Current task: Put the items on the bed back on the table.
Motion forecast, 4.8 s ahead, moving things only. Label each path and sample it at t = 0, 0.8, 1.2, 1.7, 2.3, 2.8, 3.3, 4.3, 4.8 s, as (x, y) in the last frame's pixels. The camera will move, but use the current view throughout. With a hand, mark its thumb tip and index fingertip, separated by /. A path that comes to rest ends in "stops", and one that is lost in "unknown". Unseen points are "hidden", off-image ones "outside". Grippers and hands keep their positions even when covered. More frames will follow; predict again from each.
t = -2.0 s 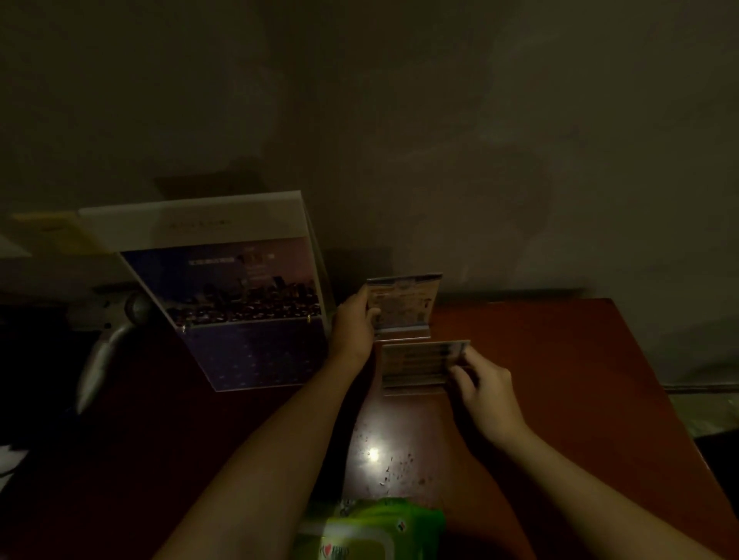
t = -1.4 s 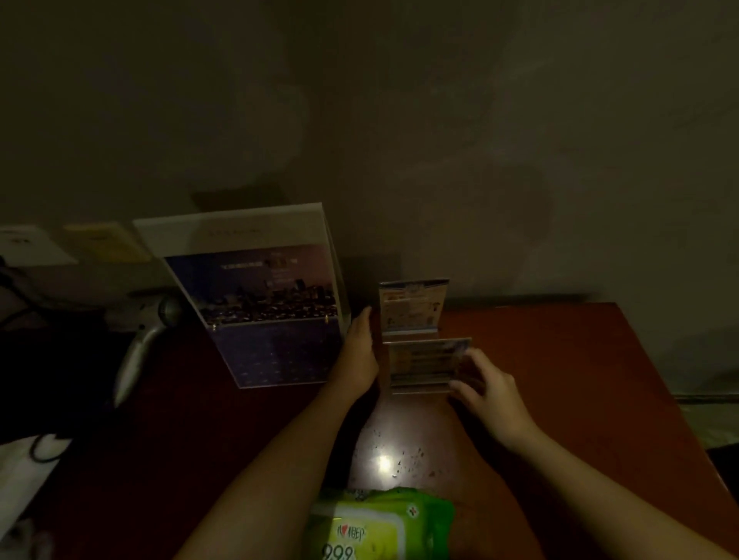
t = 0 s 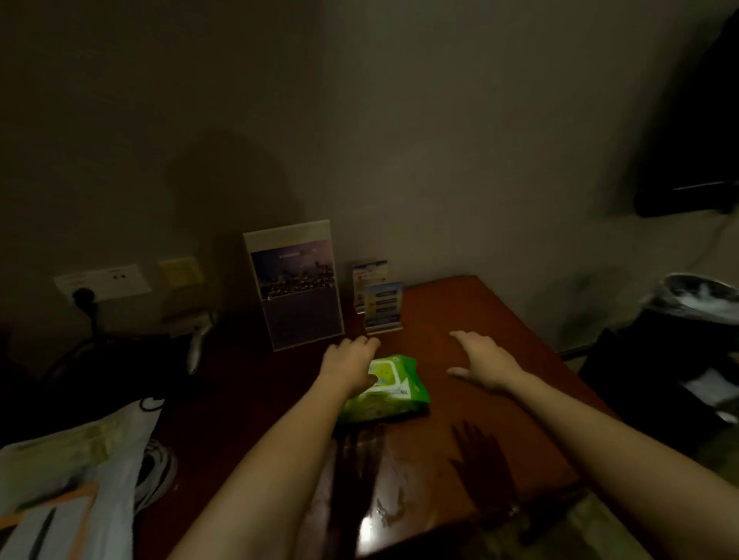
left hand: (377, 376)/(376, 340) outside unknown

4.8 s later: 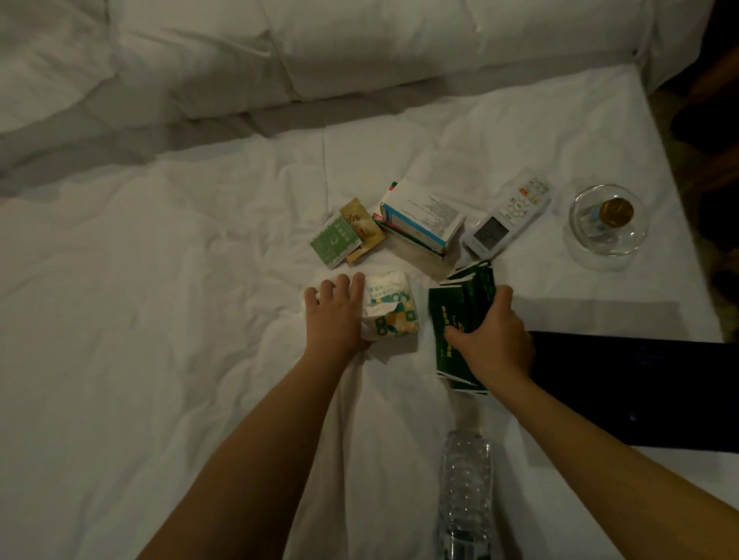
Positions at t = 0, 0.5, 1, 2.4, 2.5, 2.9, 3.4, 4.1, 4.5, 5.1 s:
white patterned tissue pack: (379, 307) (378, 307) (391, 288) hidden hidden hidden hidden hidden hidden hidden
stack of dark green packets: (465, 327) (472, 322) (531, 320) hidden hidden hidden hidden hidden hidden hidden
left hand: (374, 336)/(356, 271) (371, 338)/(356, 271) (374, 332)/(362, 236) unknown
right hand: (447, 324)/(486, 300) (451, 322)/(488, 294) (501, 327)/(557, 286) unknown

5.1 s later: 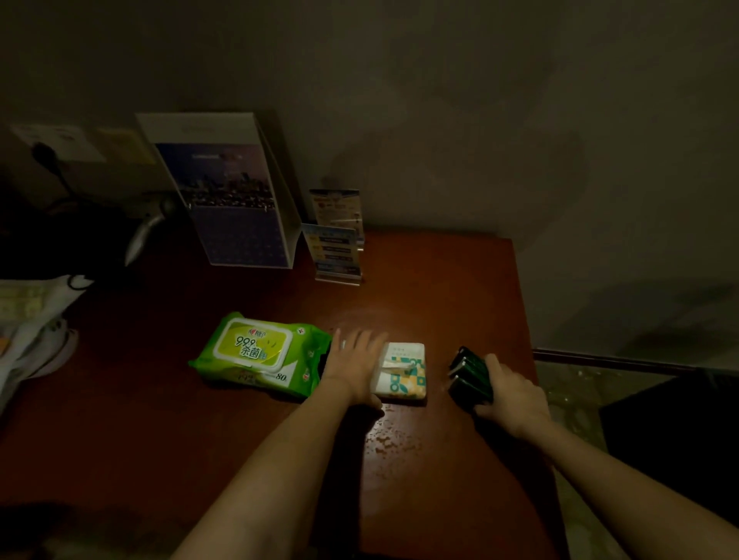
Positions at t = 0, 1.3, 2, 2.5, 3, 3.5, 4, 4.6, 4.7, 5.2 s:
stack of dark green packets: (473, 380) (477, 269) (476, 255) (474, 268) (474, 268) hidden hidden hidden hidden hidden
left hand: (385, 403)/(383, 328) (421, 286)/(407, 248) (429, 273)/(422, 234) (456, 308)/(455, 250) (719, 547)/outside unknown
right hand: (472, 405)/(482, 369) (469, 268)/(462, 233) (476, 273)/(486, 230) (510, 324)/(540, 263) outside unknown

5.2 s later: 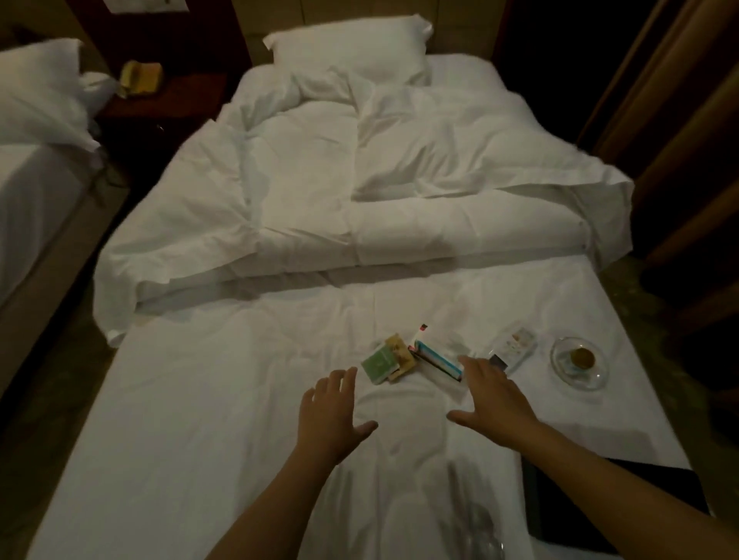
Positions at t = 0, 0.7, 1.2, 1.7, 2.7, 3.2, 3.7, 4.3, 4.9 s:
green and yellow tea sachets: (389, 360) (389, 360) (389, 360) (401, 351) (393, 364) (380, 373) (369, 374) (365, 383) outside
stack of white medicine boxes: (439, 353) (435, 347) (434, 347) (435, 347) (433, 345) (430, 360) (424, 366) (442, 400) outside
left hand: (379, 412)/(352, 358) (410, 377)/(379, 329) (397, 388)/(365, 338) (415, 376)/(389, 323) (398, 380)/(381, 352) (394, 387)/(370, 361) (379, 393)/(359, 361) (370, 414)/(356, 361) outside
right hand: (439, 407)/(460, 350) (435, 369)/(449, 332) (437, 372)/(450, 340) (438, 372)/(451, 339) (427, 369)/(447, 336) (422, 357)/(440, 357) (416, 365)/(432, 357) (431, 396)/(452, 382) outside

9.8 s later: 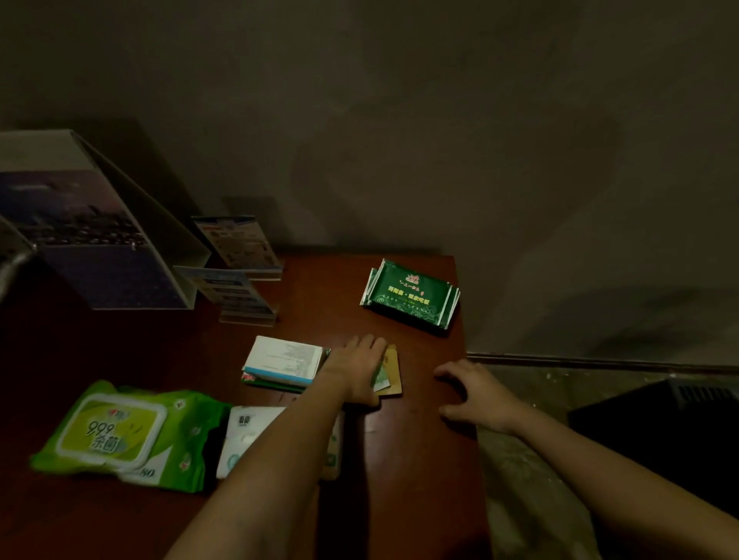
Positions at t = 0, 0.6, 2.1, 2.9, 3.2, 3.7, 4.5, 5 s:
left hand: (377, 397)/(382, 344) (375, 398)/(380, 326) unknown

